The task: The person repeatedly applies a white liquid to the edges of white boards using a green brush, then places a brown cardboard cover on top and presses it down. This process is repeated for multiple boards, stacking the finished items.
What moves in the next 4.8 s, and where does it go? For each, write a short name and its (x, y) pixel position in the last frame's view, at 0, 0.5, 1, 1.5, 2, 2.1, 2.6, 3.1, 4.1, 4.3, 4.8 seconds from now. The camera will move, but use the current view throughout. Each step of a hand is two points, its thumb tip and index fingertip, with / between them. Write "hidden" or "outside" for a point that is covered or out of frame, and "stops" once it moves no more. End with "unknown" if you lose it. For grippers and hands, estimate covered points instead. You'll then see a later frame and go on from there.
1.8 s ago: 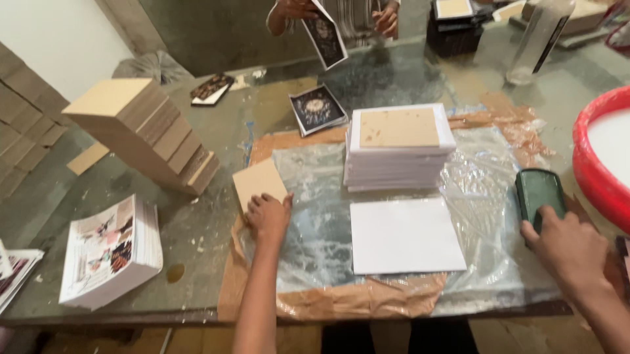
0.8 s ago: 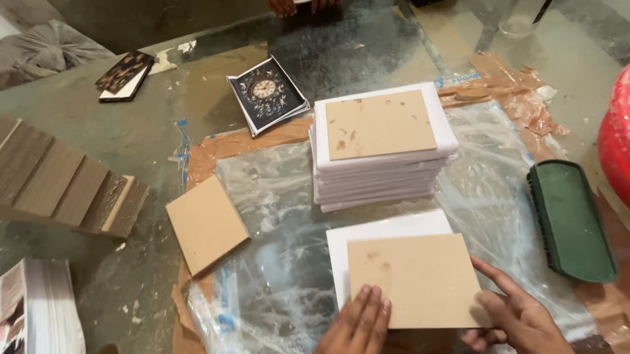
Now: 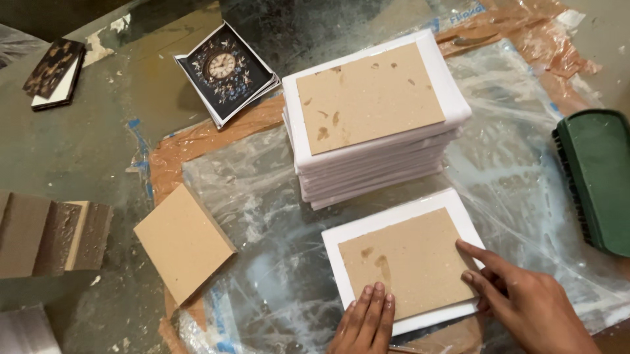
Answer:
brown cardboard cover: (406, 264) (409, 270) (409, 277) (416, 291) (422, 304) (422, 304) (428, 311) (430, 311) outside (451, 337) outside
white sheet: (406, 263) (406, 263) (406, 263) (406, 263) (406, 263) (406, 263) (406, 263) (406, 263) (434, 294) (423, 291) (430, 300)
left hand: (386, 325)/(387, 298) (380, 325)/(385, 295) (378, 328)/(385, 298) (376, 330)/(385, 301) (355, 271)/(322, 241) (354, 272)/(321, 242) (356, 274)/(323, 249) (357, 271)/(326, 246) (390, 304)/(340, 240) (373, 302)/(340, 245) (364, 302)/(340, 233)
right hand: (467, 279)/(465, 247) (467, 283)/(463, 250) (461, 288)/(457, 249) (469, 291)/(462, 253) (424, 304)/(402, 261) (424, 303)/(401, 263) (421, 302)/(404, 263) (421, 301)/(405, 263) (465, 325)/(458, 298) (443, 344)/(420, 314) (470, 274)/(474, 194)

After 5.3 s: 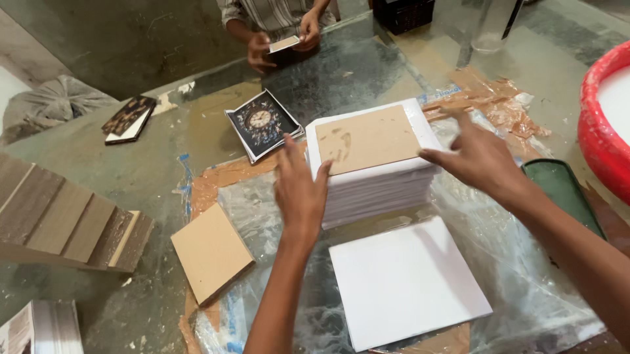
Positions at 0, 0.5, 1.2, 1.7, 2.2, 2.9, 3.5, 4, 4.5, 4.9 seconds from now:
green brush: (563, 192) (523, 202) (523, 240) (310, 300) (524, 195) (541, 215) stops
brown cardboard cover: (212, 253) (212, 253) (212, 253) (212, 253) (210, 251) (339, 229) (406, 273) (404, 272) (397, 272) (397, 270)
left hand: (328, 164)/(284, 137) (359, 317)/(340, 255) (463, 312)/(450, 273) outside/(512, 320) (273, 272)/(228, 257) (302, 300)/(300, 273) (394, 332)/(394, 293) (395, 332)/(392, 293) (390, 332)/(389, 293) (387, 335)/(388, 293)
right hand: (424, 157)/(452, 117) (506, 244)/(536, 186) (512, 269)/(526, 210) (312, 351)/(324, 272) (521, 244)/(527, 214) (495, 299)/(478, 271) (458, 284)/(453, 260) (459, 289)/(448, 257) (464, 291)/(443, 259) (458, 292)/(441, 260)

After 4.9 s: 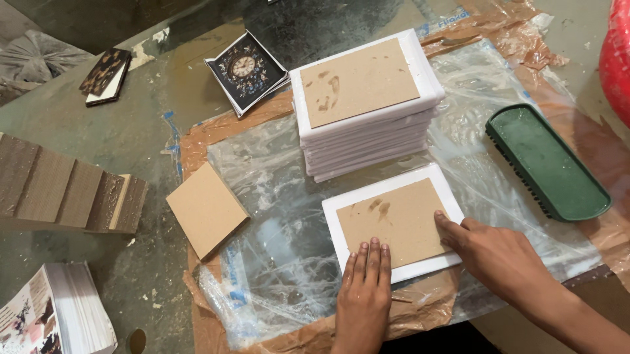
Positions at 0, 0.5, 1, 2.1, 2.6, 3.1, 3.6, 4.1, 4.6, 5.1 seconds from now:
brown cardboard cover: (393, 225) (393, 235) (398, 229) (403, 240) (401, 248) (400, 250) (400, 248) (394, 236) (398, 232) (395, 231)
left hand: (380, 285)/(382, 246) (354, 229)/(322, 208) (353, 225)/(327, 212) (355, 227)/(330, 214) (355, 229)/(328, 217) (354, 230)/(328, 218) (353, 231)/(329, 220) (352, 260)/(341, 241) (354, 295)/(357, 285) (359, 280)/(354, 277)
right hand: (452, 244)/(437, 214) (412, 249)/(401, 218) (418, 243)/(404, 217) (411, 248)/(404, 219) (411, 251)/(404, 221) (410, 253)/(403, 221) (411, 253)/(405, 224) (412, 251)/(404, 221) stops

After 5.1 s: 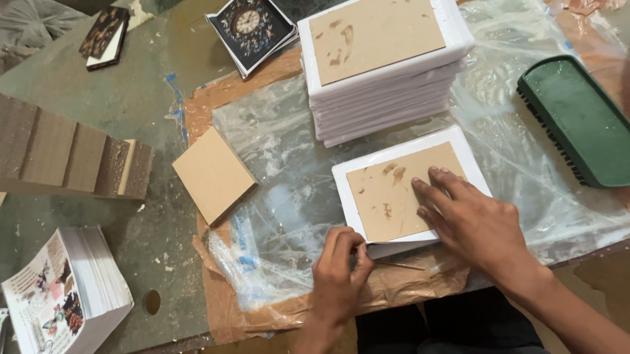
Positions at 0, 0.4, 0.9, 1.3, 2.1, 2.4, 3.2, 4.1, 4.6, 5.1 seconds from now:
green brush: (577, 121) (577, 121) (577, 121) (577, 121) (580, 122) (517, 156) (467, 143) (564, 121) (581, 124) (581, 124)
brown cardboard cover: (408, 192) (411, 192) (416, 193) (419, 156) (383, 30) stops
brown cardboard cover: (214, 175) (214, 175) (214, 175) (214, 175) (214, 175) (214, 175) (214, 175) (212, 162) (228, 147) (415, 188)
white sheet: (408, 193) (411, 194) (418, 194) (422, 159) (386, 34) stops
left hand: (366, 244)/(361, 240) (380, 221)/(364, 192) (376, 225)/(358, 180) (370, 193)/(337, 123) (377, 234)/(359, 167) (372, 247)/(352, 183) (551, 232)/(515, 208) (264, 170)/(222, 183) (237, 189)/(232, 181) (390, 235)/(395, 211)
right hand: (422, 212)/(417, 185) (447, 232)/(442, 210) (489, 207)/(479, 188) (470, 160)/(472, 102) (543, 140)/(577, 92) (496, 180)/(519, 105) (448, 162)/(503, 92) (538, 147)/(561, 85) (494, 228)/(487, 194) (480, 213)/(487, 183)

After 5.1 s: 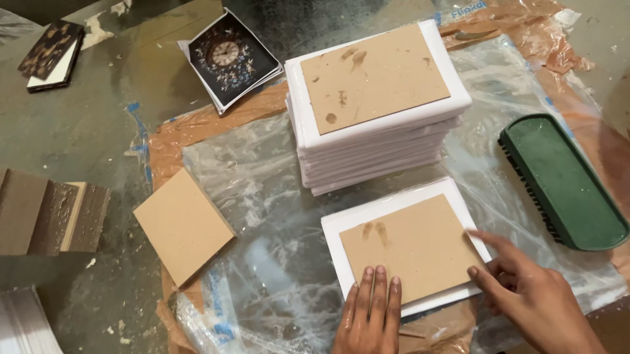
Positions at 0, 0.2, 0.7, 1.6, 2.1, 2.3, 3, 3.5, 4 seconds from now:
brown cardboard cover: (411, 251) (405, 249) (407, 243) (417, 258) (420, 258) (418, 262) (420, 269) (424, 272) (381, 87)
white sheet: (406, 250) (406, 250) (406, 250) (406, 250) (411, 247) (410, 251) (413, 257) (420, 258) (378, 85)
left hand: (387, 303)/(390, 276) (383, 303)/(387, 279) (380, 304)/(386, 277) (354, 338)/(369, 319) (357, 330)/(366, 316) (359, 329)/(361, 319) (375, 296)/(361, 267) (376, 309)/(347, 230) (339, 123)/(296, 96)
right hand: (474, 274)/(477, 239) (469, 278)/(464, 242) (473, 276)/(466, 240) (434, 293)/(416, 264) (432, 320)/(412, 293) outside/(388, 337) (512, 295)/(482, 274) (474, 274)/(458, 199) (451, 100)/(478, 54)

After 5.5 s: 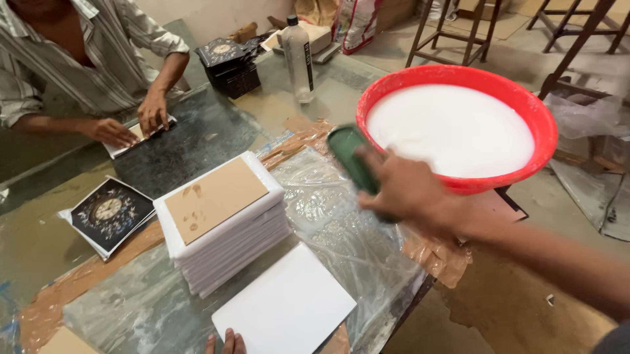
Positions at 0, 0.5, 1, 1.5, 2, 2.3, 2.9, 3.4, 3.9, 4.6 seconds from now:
green brush: (360, 169) (328, 227) (376, 207) (286, 297) (272, 318) outside (377, 233) stops
brown cardboard cover: (67, 343) (67, 343) (67, 343) (67, 343) (67, 343) (67, 343) (67, 343) (67, 343) outside (270, 324)
thin stack of white sheets: (285, 303) (285, 303) (285, 303) (285, 303) (285, 303) (285, 303) (280, 334) (283, 327) stops
left hand: outside/(238, 339) outside/(239, 349) outside/(242, 353) outside/(237, 336) (341, 351)/(325, 333) outside outside outside outside outside
right hand: (365, 201)/(366, 154) (337, 258)/(327, 220) (374, 227)/(370, 193) (293, 336)/(276, 281) outside/(257, 290) outside/(216, 348) (330, 301)/(319, 272) (329, 309)/(317, 271) (332, 316)/(317, 273) (340, 317)/(334, 299)

